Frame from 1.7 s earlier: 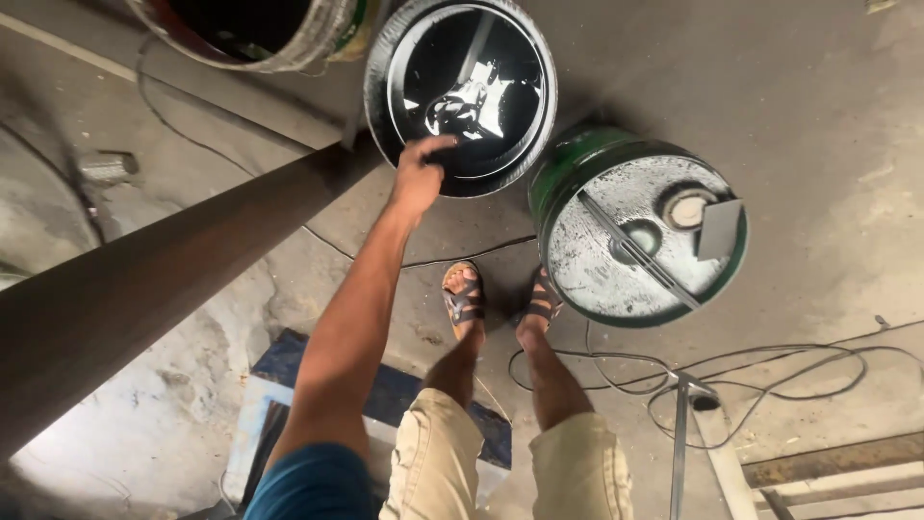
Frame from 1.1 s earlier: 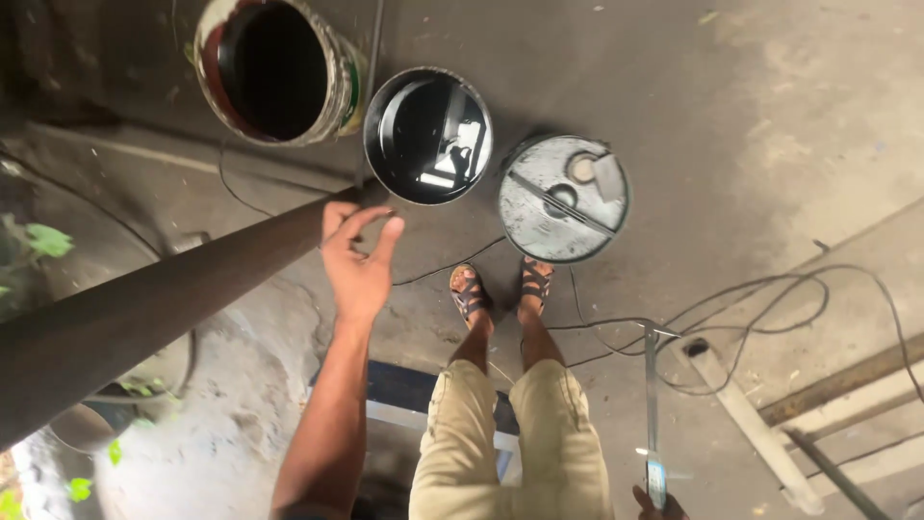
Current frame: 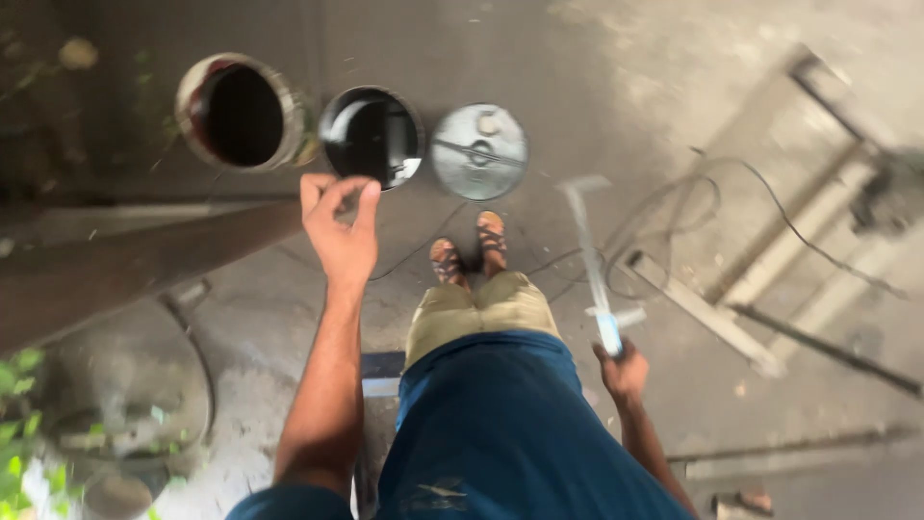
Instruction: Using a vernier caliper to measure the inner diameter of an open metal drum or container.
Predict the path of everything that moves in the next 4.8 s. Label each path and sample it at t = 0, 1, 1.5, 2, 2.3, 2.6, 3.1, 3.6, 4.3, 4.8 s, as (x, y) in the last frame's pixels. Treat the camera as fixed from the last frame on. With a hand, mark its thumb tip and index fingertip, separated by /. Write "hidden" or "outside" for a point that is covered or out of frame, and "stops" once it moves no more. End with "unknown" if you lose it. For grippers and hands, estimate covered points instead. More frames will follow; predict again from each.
silver vernier caliper with blue label: (595, 272) (614, 215) (775, 139) (748, 82) (661, 105) (565, 158) (522, 150) (555, 112) (442, 145) (394, 140)
left hand: (379, 188)/(369, 185) (551, 205)/(542, 210) (848, 80)/(834, 76) (797, 47)/(821, 25) (679, 138)/(712, 93) (551, 203)/(589, 157) (429, 211)/(415, 192) (383, 161)/(379, 151) (364, 167)/(368, 134) (398, 157)/(400, 134)
right hand: (597, 345)/(613, 341) (642, 318)/(650, 314) (801, 238)/(801, 230) (809, 178)/(814, 173) (742, 200)/(750, 192) (649, 250)/(660, 241) (590, 218)/(595, 208) (560, 174)/(568, 169) (495, 178)/(502, 172) (457, 177)/(459, 169)

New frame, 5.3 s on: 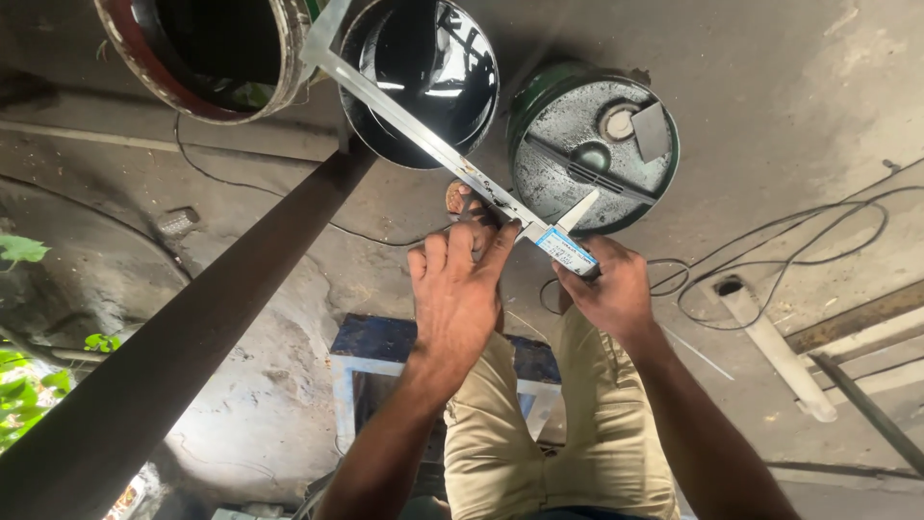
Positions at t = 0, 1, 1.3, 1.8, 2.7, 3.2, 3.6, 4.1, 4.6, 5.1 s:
silver vernier caliper with blue label: (453, 160) (539, 140) (554, 148) (517, 174) (499, 182) (559, 174) (553, 173) (505, 178) (501, 190) (496, 195)
left hand: (488, 264)/(512, 225) (417, 136)/(415, 112) (415, 132)/(416, 99) (467, 258)/(494, 206) (525, 265)/(554, 238) (410, 137)/(410, 111) (404, 164)/(416, 124) (510, 304)/(556, 267) (506, 276)/(549, 238) (437, 244)/(483, 189)
right hand: (558, 264)/(571, 249) (599, 254)/(622, 242) (610, 257)/(628, 247) (606, 271)/(626, 264) (599, 275)/(615, 267) (622, 283)/(640, 277) (617, 277)/(637, 268) (600, 299)/(620, 293) (598, 309)/(617, 297) (598, 314)/(618, 306)

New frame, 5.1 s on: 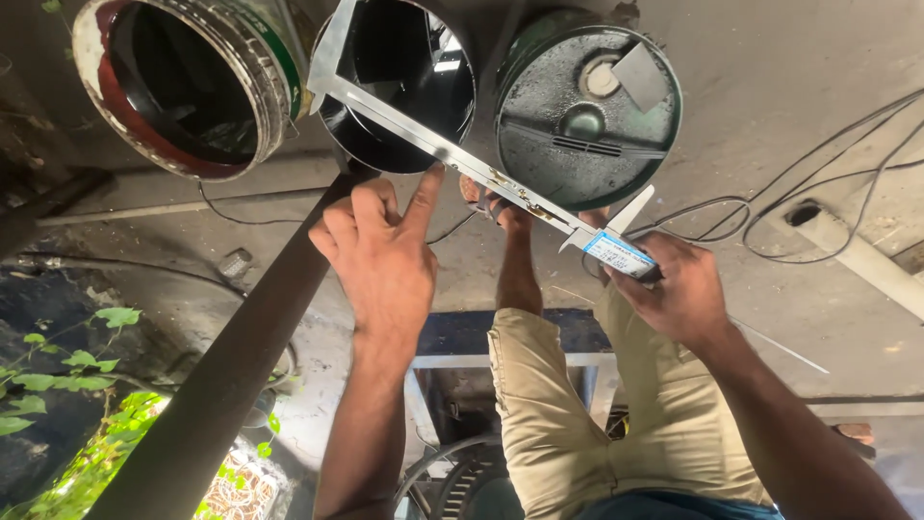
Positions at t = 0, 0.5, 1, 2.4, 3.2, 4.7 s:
silver vernier caliper with blue label: (476, 170) (476, 164) (579, 141) (455, 198) (468, 242) outside
left hand: (412, 238)/(437, 173) (365, 195)/(392, 140) (418, 110)/(417, 90) (399, 270)/(420, 211) (441, 292)/(444, 261) outside
right hand: (609, 271)/(629, 259) (601, 261)/(618, 245) (646, 257)/(671, 247) (581, 285)/(599, 269) (614, 325)/(624, 302) outside

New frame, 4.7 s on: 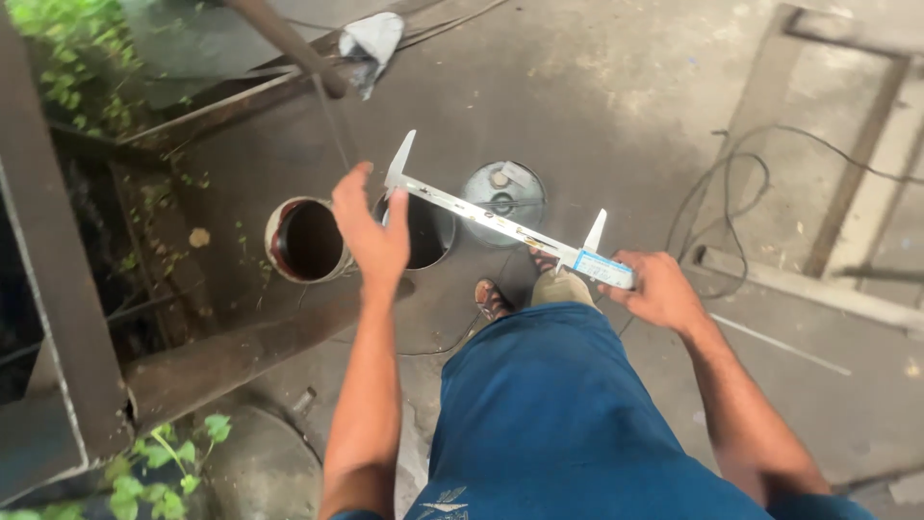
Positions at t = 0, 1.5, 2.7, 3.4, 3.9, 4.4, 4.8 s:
silver vernier caliper with blue label: (498, 225) (618, 225) (714, 268) (670, 261) (702, 268) (669, 247) (663, 251)
left hand: (404, 192)/(371, 167) (479, 127)/(517, 136) (576, 186)/(587, 195) (532, 171)/(533, 177) (588, 185)/(583, 190) (525, 163)/(519, 168) (517, 166)/(527, 172)
right hand: (605, 288)/(608, 272) (730, 285)/(756, 263) (621, 272)/(638, 247) (723, 289)/(749, 271) (607, 266)/(630, 249) (731, 261)/(742, 258) (710, 274)/(732, 260)

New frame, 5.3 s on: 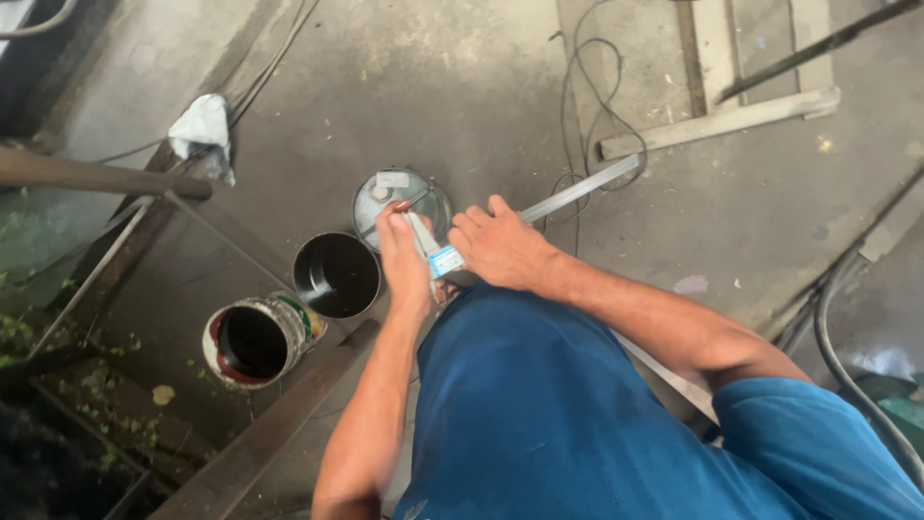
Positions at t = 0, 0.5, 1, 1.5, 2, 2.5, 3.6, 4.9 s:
silver vernier caliper with blue label: (530, 217) (555, 216) (558, 214) (482, 233) (543, 219) (533, 224) stops
left hand: (394, 217)/(408, 203) (433, 237)/(413, 209) (420, 245)/(392, 219) (337, 259)/(303, 250) (408, 251)/(381, 249) (408, 253)/(382, 250) (405, 253)/(378, 258) (411, 245)/(382, 253)
right hand: (463, 266)/(466, 243) (479, 259)/(486, 239) (516, 249)/(523, 224) (595, 212)/(605, 192) (493, 249)/(501, 232) (466, 256)/(471, 242) stops

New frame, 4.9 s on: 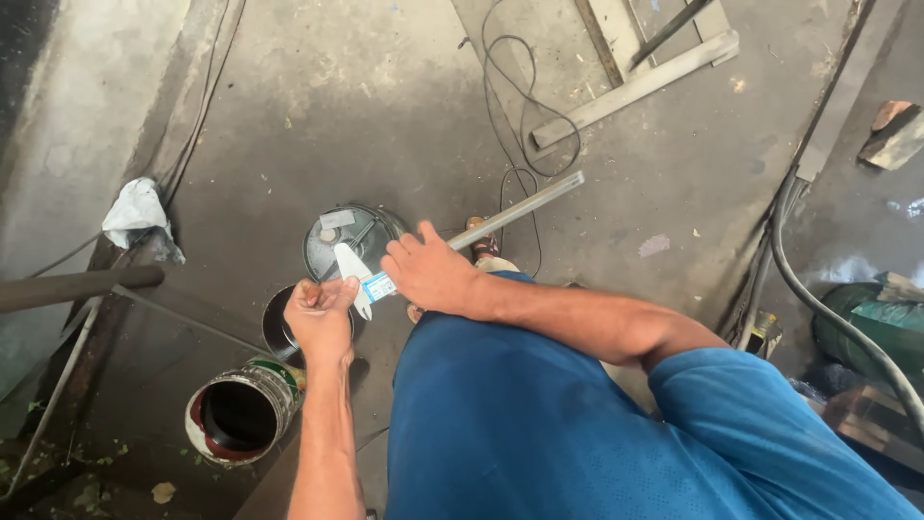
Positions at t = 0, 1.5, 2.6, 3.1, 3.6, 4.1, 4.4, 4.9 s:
silver vernier caliper with blue label: (466, 238) (476, 240) (444, 227) (450, 227) (380, 264) (372, 289) (423, 218) (385, 242)
left hand: (352, 282)/(323, 297) (367, 283)/(339, 301) (323, 287)/(301, 304) (333, 279)/(314, 293) (266, 324)/(241, 349) (278, 350)/(272, 349) (329, 340)/(309, 333) (323, 344)/(318, 333)
right hand: (401, 284)/(402, 271) (409, 290)/(411, 270) (447, 234)/(452, 220) (420, 249)/(418, 241) (473, 217)/(473, 199) (441, 276)/(437, 256) (472, 251)/(477, 237) (433, 263)/(432, 248)

